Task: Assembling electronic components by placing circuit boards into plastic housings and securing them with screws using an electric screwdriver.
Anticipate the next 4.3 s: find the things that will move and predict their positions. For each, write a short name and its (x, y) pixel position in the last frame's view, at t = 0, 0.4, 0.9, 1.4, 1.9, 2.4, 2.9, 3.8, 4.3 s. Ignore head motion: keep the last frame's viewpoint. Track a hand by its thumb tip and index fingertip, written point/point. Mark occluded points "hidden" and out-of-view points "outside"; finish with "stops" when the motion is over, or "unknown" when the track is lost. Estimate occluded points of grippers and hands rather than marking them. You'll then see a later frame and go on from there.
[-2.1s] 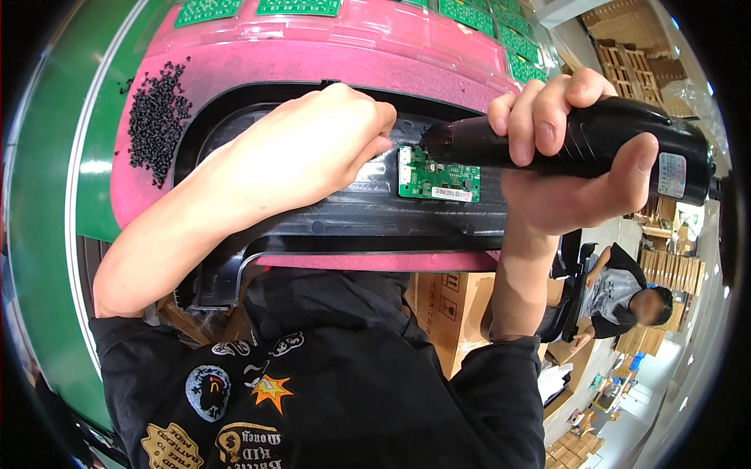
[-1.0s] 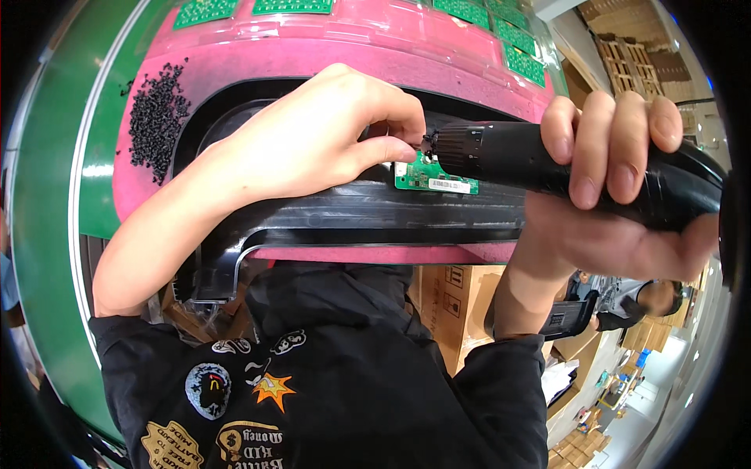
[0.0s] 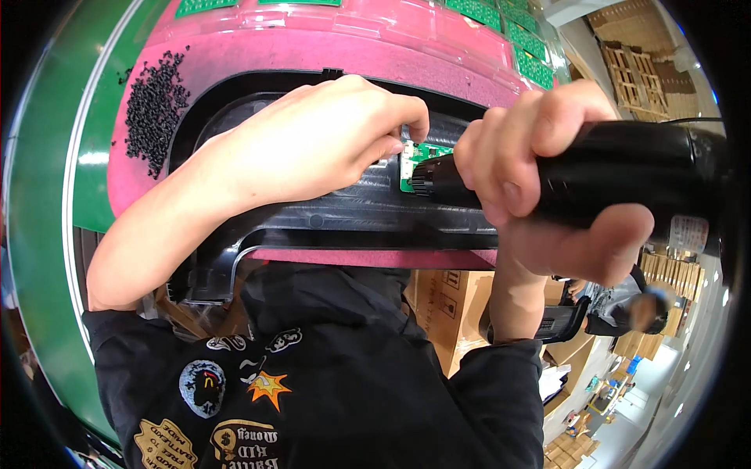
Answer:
black electric screwdriver: (569, 176) (573, 203) (588, 233) (605, 188) (605, 180) (580, 144) (499, 98) stops
black plastic housing: (358, 199) (359, 205) (393, 206) (405, 201) (409, 197) (356, 174) (394, 226) (95, 284) (26, 297)
green circuit board: (432, 162) (435, 164) (454, 170) (452, 172) (458, 171) (442, 180) (470, 213) hidden hidden
left hand: (396, 141)/(405, 127) (388, 168)/(415, 143) (418, 181)/(455, 149) (401, 175)/(434, 147) (405, 151)/(441, 128) (192, 167)/(174, 213) (249, 306)/(304, 264) unknown
right hand: (671, 226)/(518, 107) (696, 314)/(638, 168) (691, 364)/(688, 245) (681, 210)/(624, 148) (672, 207)/(594, 133) (639, 110)/(607, 100) (638, 178)/(628, 144) (536, 297)/(537, 315) (580, 301)/(576, 305)

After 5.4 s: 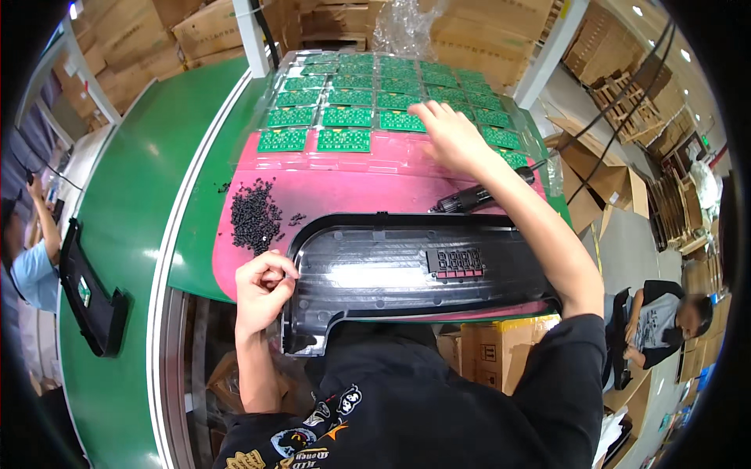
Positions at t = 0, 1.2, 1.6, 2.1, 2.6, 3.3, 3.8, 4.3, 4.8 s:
black electric screwdriver: (476, 196) (476, 196) (476, 196) (476, 196) (476, 196) (492, 158) (509, 155) (542, 241) (548, 247)
black plastic housing: (411, 267) (414, 283) stops
green circuit board: (402, 121) (458, 197) (471, 236) (454, 257) stops
left hand: (292, 279)/(294, 271) (437, 217)/(451, 190) (430, 256)/(447, 211) (407, 283)/(418, 243) (411, 283)/(420, 242) (410, 266)/(415, 232) (415, 261)/(417, 234) (453, 277)/(453, 295) (429, 270)/(429, 263)
right hand: (427, 145)/(418, 113) (499, 216)/(512, 159) (494, 266)/(504, 218) (478, 279)/(478, 243) (482, 281)/(481, 239) (514, 111)/(539, 94) (537, 119)/(511, 122) (637, 200)/(599, 194) (602, 260)/(538, 227)

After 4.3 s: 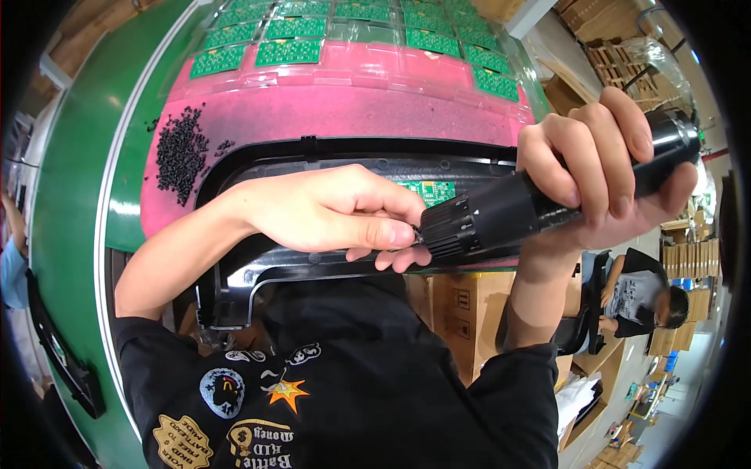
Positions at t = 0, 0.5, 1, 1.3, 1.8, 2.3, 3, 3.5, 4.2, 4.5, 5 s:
black electric screwdriver: (546, 197) (559, 208) (561, 204) (572, 213) (553, 223) (532, 217) (566, 180) (555, 144) (523, 176) (363, 242) (461, 240)
green circuit board: (425, 193) (417, 193) (413, 196) (412, 204) (412, 204) (412, 204) (412, 204) (417, 203) (414, 205) (412, 204) (408, 203)
left hand: (413, 235)/(414, 255) (384, 217)/(385, 207) (389, 201)/(405, 190) (392, 168)/(396, 162) (396, 192)/(407, 186) (392, 199)/(393, 184) (395, 157)/(385, 165) (380, 207)/(383, 194) (389, 197)/(388, 190) (403, 137)/(403, 124) (395, 181)/(393, 160)
right hand: (693, 182)/(646, 153) (653, 267)/(557, 182) (674, 234)/(580, 163) (666, 252)/(593, 176) (677, 326)/(656, 229) (651, 358)/(638, 231) (676, 215)/(599, 145) (605, 117)/(539, 107) (614, 148)/(549, 124) (461, 237)/(381, 203) (626, 312)/(596, 229)

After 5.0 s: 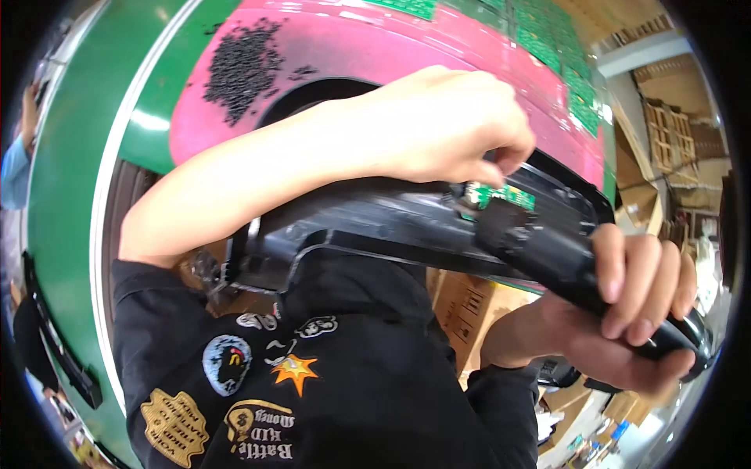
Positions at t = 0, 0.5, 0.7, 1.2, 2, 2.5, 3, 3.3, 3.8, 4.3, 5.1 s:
black electric screwdriver: (581, 276) (624, 279) (628, 277) (643, 245) (616, 174) (627, 209) (637, 251) (636, 254) (623, 266) (608, 236) (610, 227)
black plastic housing: (411, 211) (411, 211) (411, 211) (411, 211) (419, 209) (428, 213) (428, 213) (428, 213) (430, 209) (419, 209) (419, 207)
left hand: (493, 178)/(500, 156) (483, 205)/(493, 186) (479, 207)/(484, 187) (489, 178)/(501, 165) (488, 135)/(466, 116) (472, 161)/(472, 141) (494, 194)/(495, 178) (498, 199)/(503, 183) (509, 150)/(498, 135) (501, 142)/(474, 131) (473, 163)/(478, 140)
right hand: (674, 376)/(677, 307) (674, 390)/(685, 327) (673, 395)/(687, 327) (693, 370)/(709, 284) (687, 183)/(618, 131) (708, 244)/(666, 176) (706, 346)/(708, 275) (699, 344)/(701, 273) (682, 346)/(665, 258) (688, 290)/(632, 205) (691, 277)/(614, 182)

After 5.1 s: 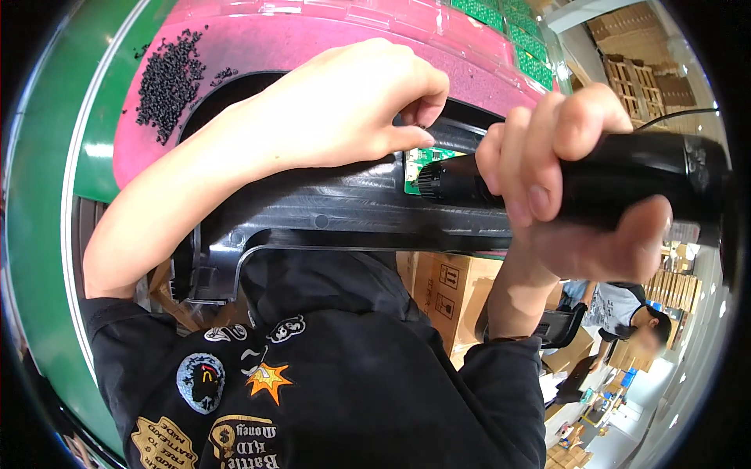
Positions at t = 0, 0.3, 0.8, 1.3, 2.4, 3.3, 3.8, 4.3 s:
black electric screwdriver: (569, 178) (587, 207) (612, 219) (610, 190) (530, 106) stops
black plastic housing: (370, 190) (374, 198) (374, 198) (374, 198) (378, 197) (22, 243) stops
green circuit board: (437, 164) (437, 164) (437, 164) (456, 174) (461, 184) (14, 237) stops
left hand: (410, 134)/(411, 109) (417, 168)/(422, 147) (435, 146)/(443, 139) (428, 137)/(431, 135) (169, 310)/(251, 245) (41, 221)/(61, 174) (384, 311)/(427, 309) (123, 254)/(123, 247)
right hand: (686, 229)/(565, 122) (700, 324)/(690, 219) (696, 299)/(677, 216) (680, 212)/(623, 157) (649, 244)/(652, 231) (299, 292)/(298, 291) (499, 333)/(480, 337) (539, 222)/(541, 220)

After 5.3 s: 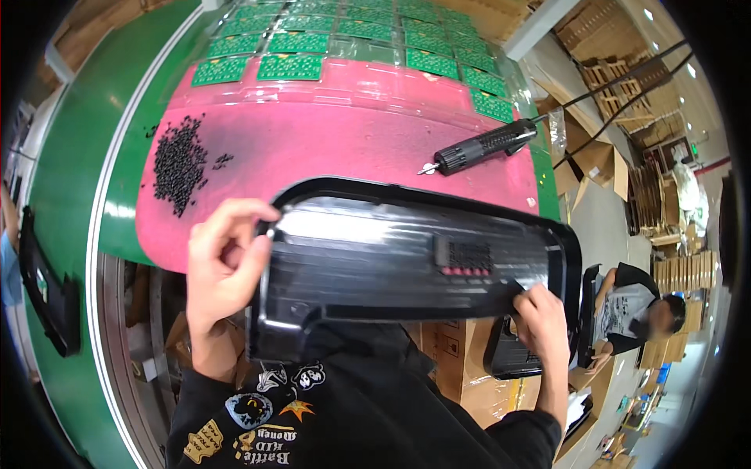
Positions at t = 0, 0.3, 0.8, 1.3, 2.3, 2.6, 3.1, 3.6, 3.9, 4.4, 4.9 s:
black electric screwdriver: (483, 145) (483, 145) (483, 145) (483, 145) (483, 145) (483, 145) (483, 145) (479, 137) (581, 111) (535, 199) (543, 241)
black plastic housing: (411, 258) (387, 233) (376, 237) (367, 242) stops
green circuit board: (490, 106) (490, 106) (487, 79) (447, 161) (411, 220) (411, 222) stops
left hand: (264, 241)/(266, 211) (217, 246)/(211, 246) (192, 264)/(175, 251) (369, 221)/(381, 116) (363, 246)/(384, 196) (372, 245)/(385, 192) (206, 155)/(212, 131) (218, 155)/(226, 144) (216, 138)/(222, 126) (391, 226)/(405, 208) (383, 234)/(390, 221)
right hand: (517, 315)/(523, 304) (503, 142)/(515, 120) (498, 94)/(497, 42) (464, 199)/(502, 101) (441, 247)/(450, 203) (446, 248)/(452, 199) (530, 159)/(535, 126) (489, 104)/(496, 118) (575, 83)/(610, 71) (628, 164)/(590, 148) (677, 261)/(647, 202)

